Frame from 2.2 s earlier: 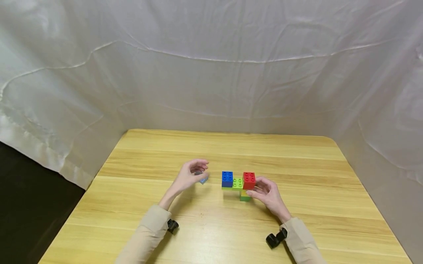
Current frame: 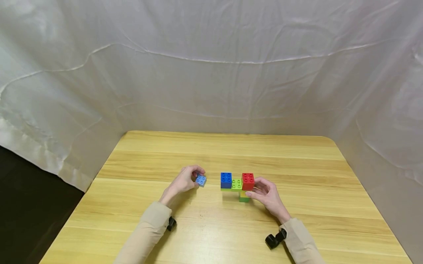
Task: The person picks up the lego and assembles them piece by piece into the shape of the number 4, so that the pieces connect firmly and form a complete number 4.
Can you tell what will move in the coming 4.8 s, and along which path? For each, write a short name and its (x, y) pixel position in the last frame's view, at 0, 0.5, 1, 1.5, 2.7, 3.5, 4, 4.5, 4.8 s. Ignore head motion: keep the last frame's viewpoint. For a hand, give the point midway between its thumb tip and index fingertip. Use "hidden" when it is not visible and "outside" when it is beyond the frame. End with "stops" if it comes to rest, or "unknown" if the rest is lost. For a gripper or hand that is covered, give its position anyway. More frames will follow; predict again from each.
medium blue lego brick: (201, 180) (202, 179) (204, 177) (207, 172) (232, 168) (245, 173) (248, 175) stops
left hand: (202, 180) (205, 179) (206, 177) (208, 172) (234, 169) (247, 174) (250, 176) stops

